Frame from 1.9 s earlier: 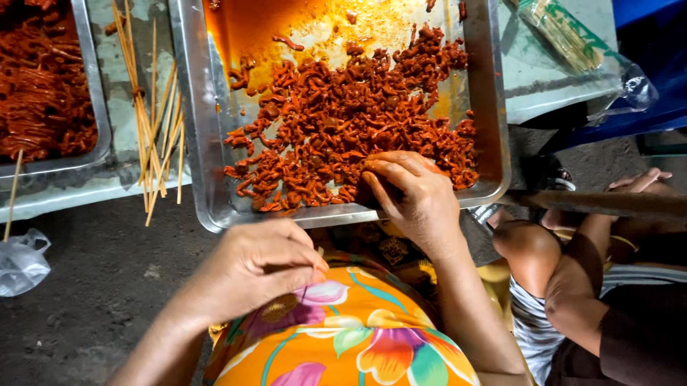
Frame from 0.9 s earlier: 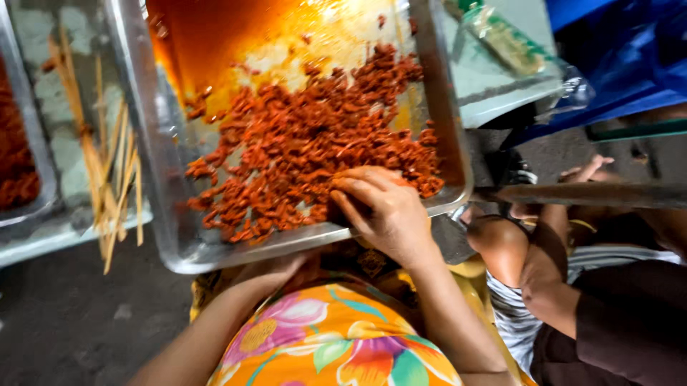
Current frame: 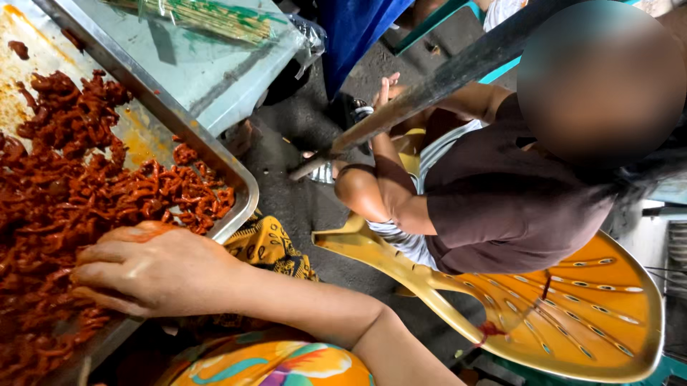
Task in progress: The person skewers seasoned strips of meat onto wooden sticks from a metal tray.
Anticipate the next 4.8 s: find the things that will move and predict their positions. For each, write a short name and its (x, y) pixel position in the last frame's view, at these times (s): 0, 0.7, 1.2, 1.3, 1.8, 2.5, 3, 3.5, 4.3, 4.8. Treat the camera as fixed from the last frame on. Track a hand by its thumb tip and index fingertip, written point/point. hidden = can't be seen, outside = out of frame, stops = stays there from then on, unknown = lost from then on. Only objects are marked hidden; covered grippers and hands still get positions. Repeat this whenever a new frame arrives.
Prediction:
thin wooden skewer: hidden (45, 366) (81, 333) (88, 329) (99, 333) (79, 366) outside outside outside outside
left hand: (92, 360)/(107, 349) (108, 328)/(126, 308) (87, 366)/(85, 348) (97, 372)/(102, 353) (106, 369)/(112, 350) outside/(89, 381) outside outside outside outside
right hand: (86, 301)/(77, 277) (89, 302)/(79, 278) (106, 284)/(100, 263) (108, 284)/(102, 264) (109, 284)/(105, 267) (120, 274)/(108, 263) (132, 274)/(114, 268) (118, 253)/(75, 244) (43, 273)/outside (148, 300)/(110, 302)

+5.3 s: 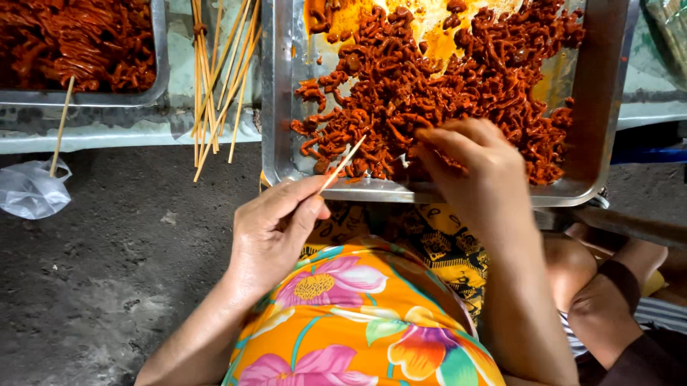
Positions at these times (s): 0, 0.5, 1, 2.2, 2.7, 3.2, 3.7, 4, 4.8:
thin wooden skewer: (341, 165) (363, 167) (396, 168) (391, 162) (387, 157) (386, 156) (373, 158) (366, 158) (389, 162)
red seasoned meat strip: hidden hidden hidden hidden hidden hidden hidden (433, 114) (416, 136)
left hand: (318, 198)/(324, 177) (325, 197)/(328, 181) (356, 200)/(359, 183) (347, 191)/(354, 171) (345, 190)/(347, 172) (344, 188)/(345, 172) (333, 188)/(333, 174) (326, 188)/(328, 173) (348, 193)/(347, 178)
right hand: (418, 151)/(424, 133) (442, 143)/(438, 126) (442, 152)/(439, 135) (436, 159)/(434, 136) (439, 162)/(445, 124) (467, 159)/(469, 136) (437, 120)/(441, 103) (444, 122)/(451, 111) (447, 144)/(445, 128)

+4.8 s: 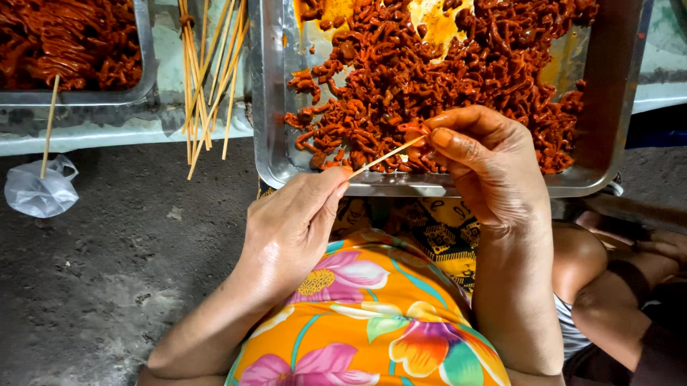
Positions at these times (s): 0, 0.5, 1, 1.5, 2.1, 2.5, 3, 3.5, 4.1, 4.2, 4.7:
thin wooden skewer: (384, 157) (384, 159) (388, 152) (343, 135) (325, 133) (333, 137) (323, 137) (314, 137) (304, 136) (301, 136) (321, 140)
red seasoned meat strip: (413, 130) (415, 138) (381, 152) (340, 140) (324, 138) (330, 141) (320, 140) (314, 140) (301, 140) (299, 139) (320, 142)
left hand: (344, 189)/(342, 174) (343, 192)/(345, 173) (348, 182)/(346, 167) (305, 170)/(301, 158) (291, 166)/(287, 155) (296, 171)/(289, 159) (289, 170)/(283, 159) (280, 171)/(273, 159) (269, 171)/(260, 159) (267, 170)/(260, 158) (285, 173)/(281, 162)
right hand: (446, 137)/(443, 121) (437, 148)/(436, 128) (467, 136)/(471, 106) (460, 115)/(463, 99) (499, 111)/(504, 85) (407, 109)/(399, 95) (463, 135)/(457, 112) (415, 102)/(411, 85) (368, 143)/(347, 107) (399, 129)/(388, 94) (427, 129)/(430, 121)

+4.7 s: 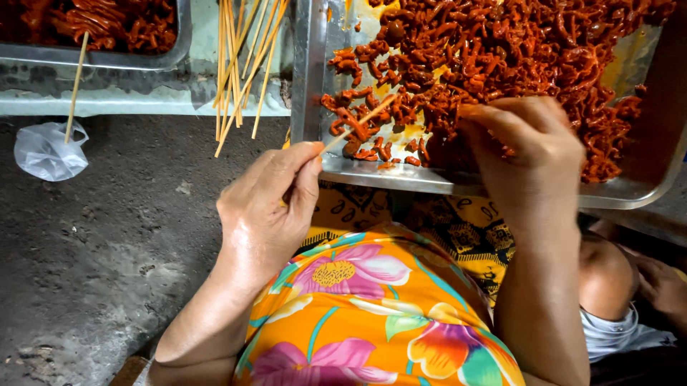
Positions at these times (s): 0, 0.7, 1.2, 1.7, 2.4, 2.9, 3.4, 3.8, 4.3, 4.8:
thin wooden skewer: (357, 125) (347, 121) (392, 147) (388, 132) (353, 118) (364, 119) (364, 122) (389, 140) (403, 147) (398, 145)
red seasoned meat strip: (356, 128) (345, 125) (384, 151) (383, 139) (350, 123) (358, 124) (358, 126) (386, 144) (399, 150) (398, 149)
red seasoned meat strip: hidden hidden hidden hidden hidden hidden (414, 105) (447, 114) (431, 125) (433, 119)
left hand: (317, 158)/(314, 146) (305, 157)/(302, 145) (344, 179)/(341, 163) (340, 166)/(339, 153) (311, 155)/(305, 142) (320, 155)/(314, 142) (321, 155)/(315, 144) (345, 170)/(341, 157) (357, 176)/(354, 162) (355, 175)/(352, 160)
right hand: (467, 122)/(474, 113) (460, 130)/(468, 118) (467, 121)/(469, 106) (457, 128)/(454, 111) (398, 106)/(395, 85) (439, 102)/(443, 89) (425, 117)/(433, 106) (476, 112)/(474, 99) (464, 126)/(460, 110) (457, 134)/(463, 111)

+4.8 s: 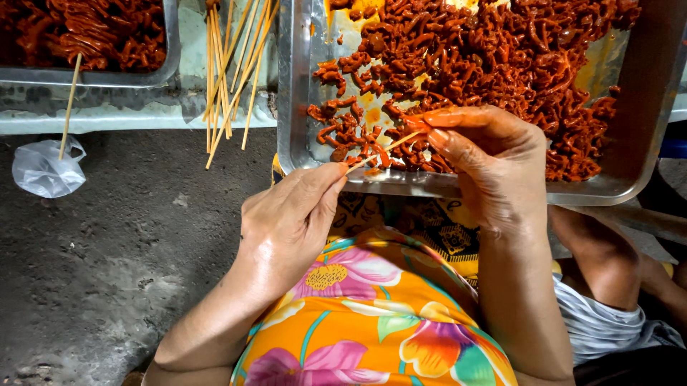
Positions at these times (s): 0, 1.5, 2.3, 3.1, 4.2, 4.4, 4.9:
thin wooden skewer: (382, 151) (397, 142) (426, 158) (409, 142) (372, 125) (353, 122) (365, 127)
red seasoned meat strip: (382, 155) (374, 155) (394, 158) (410, 137) (375, 121) (355, 117) (367, 123)
red seasoned meat strip: (416, 125) (381, 150) (402, 155) (420, 132) (383, 116) (365, 112) (375, 117)
left hand: (342, 181)/(338, 167) (349, 175)/(345, 165) (369, 180)/(368, 167) (354, 175)/(351, 161) (317, 161)/(314, 151) (303, 159)/(297, 149) (315, 162)/(309, 152)
right hand: (439, 139)/(445, 117) (443, 147)/(443, 125) (393, 182)/(397, 115) (479, 129)/(482, 89) (390, 162)/(389, 145) (412, 132)/(410, 110) (374, 150)/(383, 139)

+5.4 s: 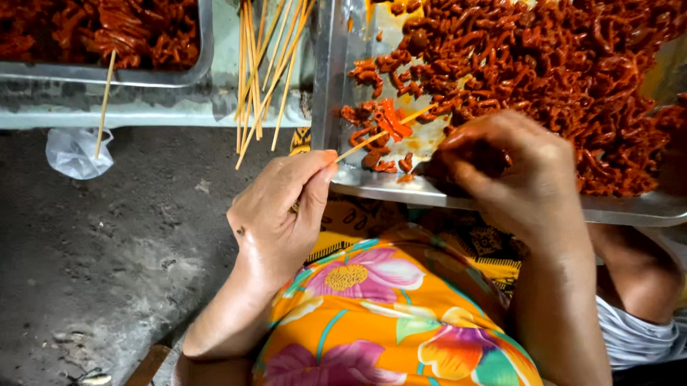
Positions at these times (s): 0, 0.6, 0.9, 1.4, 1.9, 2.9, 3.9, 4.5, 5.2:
thin wooden skewer: (383, 133) (371, 121) (364, 113) (392, 127) (381, 125) (448, 163) (430, 156) (436, 160) (437, 152)
red seasoned meat strip: (388, 128) (374, 116) (369, 107) (397, 122) (384, 120) (452, 159) (440, 152) stops
red seasoned meat strip: (396, 122) (383, 111) (378, 103) (406, 118) (393, 115) (462, 155) (449, 148) stops
red seasoned meat chunk: hidden hidden hidden hidden (447, 150) (481, 135) (495, 132) (480, 142) (479, 140)
left hand: (331, 166)/(323, 155) (317, 156)/(310, 145) (312, 154)/(305, 143) (336, 161)/(327, 152) (327, 160)/(321, 149) (386, 191)/(387, 176) (371, 192)/(377, 170) (379, 192)/(382, 174) (378, 189)/(382, 168)
right hand: (456, 160)/(460, 137) (412, 159)/(409, 146) (478, 153)/(480, 138) (472, 66)/(474, 31) (455, 161)/(461, 146) (509, 147)/(506, 123) (530, 129)/(526, 103) (505, 140)/(505, 119) (502, 144)/(508, 120)

